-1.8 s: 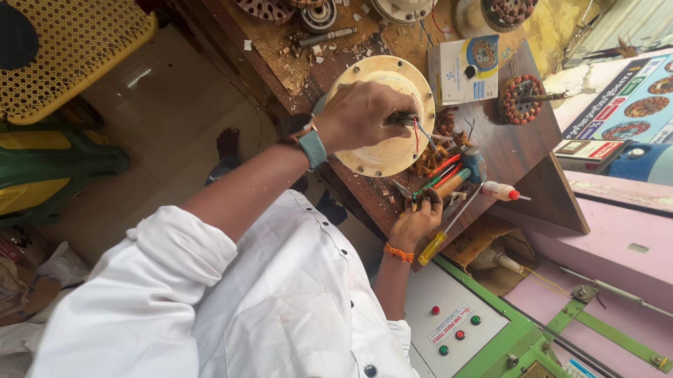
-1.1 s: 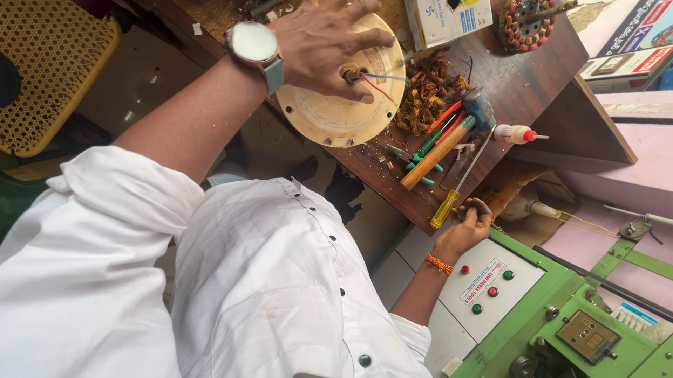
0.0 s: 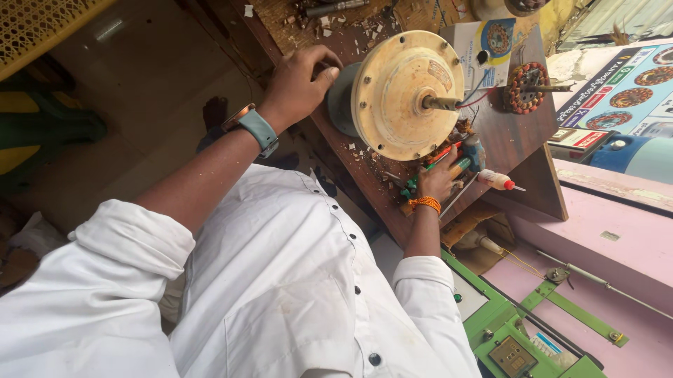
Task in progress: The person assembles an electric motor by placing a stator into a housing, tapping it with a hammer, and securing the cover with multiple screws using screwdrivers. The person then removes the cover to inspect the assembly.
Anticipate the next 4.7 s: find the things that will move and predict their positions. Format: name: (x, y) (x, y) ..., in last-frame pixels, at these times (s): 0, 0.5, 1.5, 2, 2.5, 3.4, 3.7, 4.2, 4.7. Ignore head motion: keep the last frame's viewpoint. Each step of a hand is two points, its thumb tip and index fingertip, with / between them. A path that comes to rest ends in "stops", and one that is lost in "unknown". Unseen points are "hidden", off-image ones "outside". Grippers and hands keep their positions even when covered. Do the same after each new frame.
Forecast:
green-handled screwdriver: (452, 168) (459, 187) (477, 179) (489, 195) (519, 216) (502, 169) (538, 164) (478, 163) (533, 173)
left hand: (339, 69)/(341, 59) (431, 136)/(459, 76) (434, 112)/(444, 59) (432, 109)/(440, 57) (430, 104)/(443, 52) (428, 104)/(442, 42) (424, 106)/(441, 40) (425, 102)/(437, 33) (431, 97)/(430, 27)
right hand: (421, 168)/(457, 146) (439, 193)/(447, 180) (425, 185)/(435, 178) (412, 182)/(419, 175) (388, 154)/(406, 132) (398, 152)/(420, 150) (392, 151)/(408, 146) (385, 153)/(394, 149) (400, 154)/(415, 140)

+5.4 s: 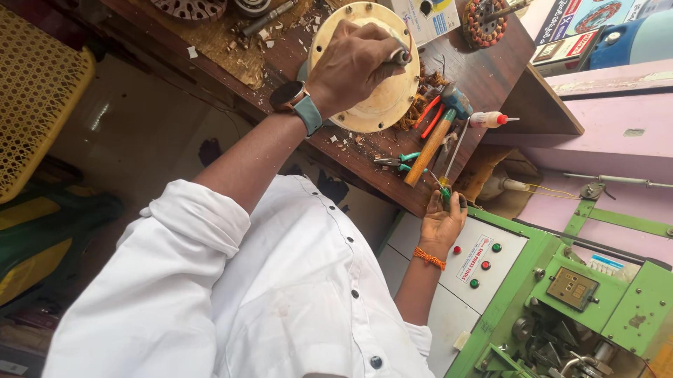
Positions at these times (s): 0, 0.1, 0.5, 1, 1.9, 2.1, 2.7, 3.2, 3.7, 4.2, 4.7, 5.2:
green-handled screwdriver: (444, 190) (449, 191) (445, 185) (450, 182) (404, 77) (401, 70) (393, 66) (484, 76) (649, 246) (610, 243) (595, 213) (576, 220)
small metal screw: hidden hidden hidden hidden (381, 71) (386, 76) (381, 84) hidden hidden hidden (332, 76) (327, 75)
left hand: (407, 69)/(407, 53) (405, 74)/(396, 54) (387, 77)/(396, 57) outside (385, 96)/(362, 79) (389, 93)/(367, 78) (390, 103)/(362, 89) (330, 71)/(311, 83) (263, 62)/(249, 44) (275, 61)/(263, 52) (330, 75)/(328, 63) (329, 74)/(329, 64)
right hand: (457, 194)/(460, 194) (462, 194)/(466, 193) (457, 188)/(458, 185) (457, 185)/(476, 181) (395, 67)/(412, 54) (386, 70)/(401, 49) (382, 67)/(399, 45) (465, 69)/(535, 43) (633, 240)/outside (609, 230)/(663, 252) (599, 202)/(647, 228) (587, 211)/(627, 230)

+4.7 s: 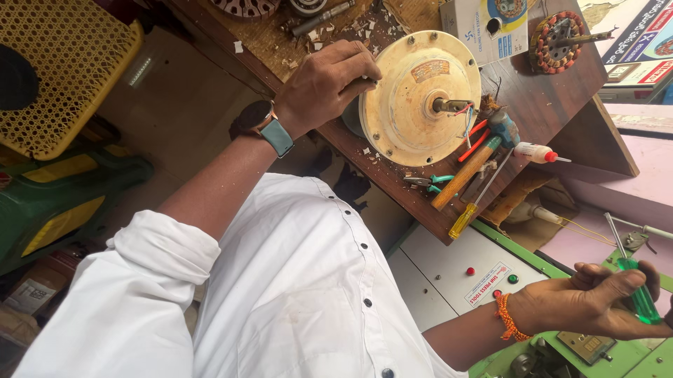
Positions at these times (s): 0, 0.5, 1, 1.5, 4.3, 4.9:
green-handled screwdriver: (633, 279) (609, 279) (613, 273) (612, 263) (601, 302) (626, 264)
left hand: (375, 86)/(375, 74) (373, 85)/(375, 75) (376, 88)/(373, 71) (382, 81)/(376, 67) (290, 36)/(293, 28) (451, 9)/(438, 17)
right hand: (641, 270)/outside (623, 274)/(664, 303) (627, 267)/(657, 292) (620, 258)/(648, 281) (611, 289)/(642, 315) (638, 256)/(670, 276)

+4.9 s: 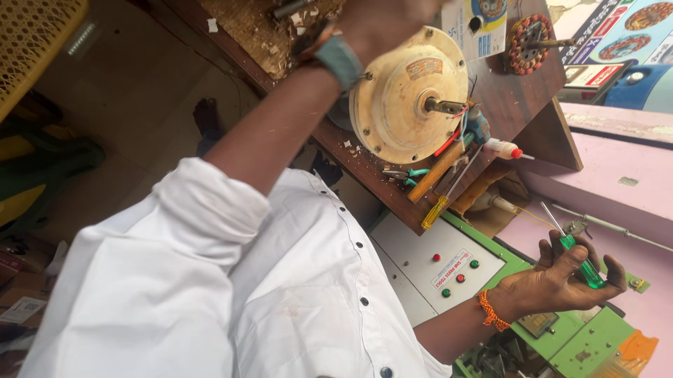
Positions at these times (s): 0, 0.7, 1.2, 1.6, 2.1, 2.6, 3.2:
green-handled screwdriver: (574, 252) (508, 264) (516, 258) (501, 250) (496, 174) (499, 80) (500, 81)
left hand: (432, 2)/(419, 10) (421, 34)/(435, 24) (427, 56)/(431, 43) (426, 56)/(434, 40) (432, 56)/(443, 54) (436, 52)/(449, 51) (442, 50)/(464, 58)
right hand: (586, 245)/(608, 262) (518, 259)/(526, 272) (524, 252)/(536, 265) (508, 247)/(523, 257) (489, 169)/(537, 167) (490, 70)/(521, 68) (492, 65)/(516, 70)

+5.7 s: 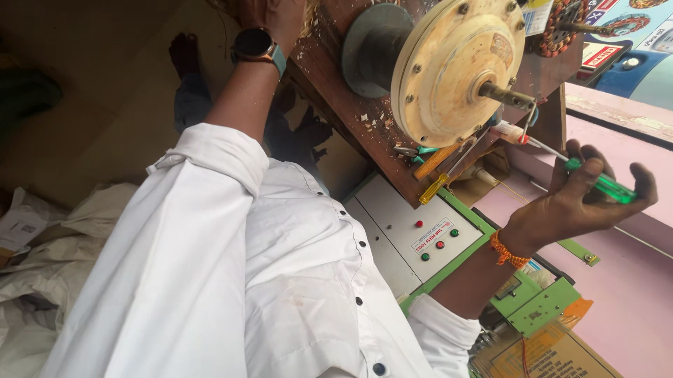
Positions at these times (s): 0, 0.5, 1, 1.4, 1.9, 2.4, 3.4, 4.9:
green-handled screwdriver: (589, 174) (574, 222) (525, 196) (549, 163) (545, 168) (513, 153) (466, 117) (475, 104)
small metal screw: hidden hidden hidden hidden hidden (390, 92) (407, 91) (420, 103)
right hand: (596, 157)/(637, 168) (582, 210)/(606, 224) (538, 192)/(555, 195) (564, 157)/(587, 158) (560, 167)/(580, 164) (529, 153)/(545, 145) (455, 114)/(488, 111) (461, 99)/(491, 85)

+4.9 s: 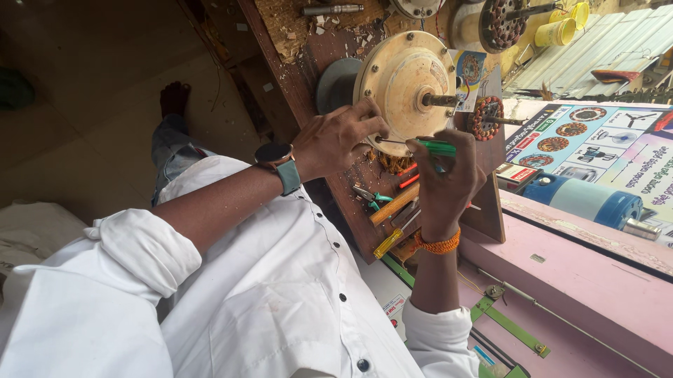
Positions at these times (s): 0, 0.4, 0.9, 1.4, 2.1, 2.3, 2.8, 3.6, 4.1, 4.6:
green-handled screwdriver: (425, 145) (422, 149) (423, 154) (408, 153) (404, 153) (405, 150) (484, 140) (484, 126) (479, 167) (363, 158)
left hand: (371, 150)/(384, 134) (374, 149)/(384, 129) (365, 149)/(375, 135) (367, 146)/(376, 132) (361, 138)/(364, 128) (363, 145)/(368, 125) (417, 111)/(436, 86) (424, 104)/(436, 90) (397, 32)/(394, 24) (386, 32)/(389, 23)
right hand: (413, 141)/(437, 128) (415, 146)/(433, 143) (410, 145)/(441, 130) (401, 147)/(422, 133) (392, 148)/(425, 133) (393, 144)/(421, 142) (474, 128)/(509, 129) (465, 113)/(512, 100) (484, 164)/(498, 160) (375, 180)/(388, 165)

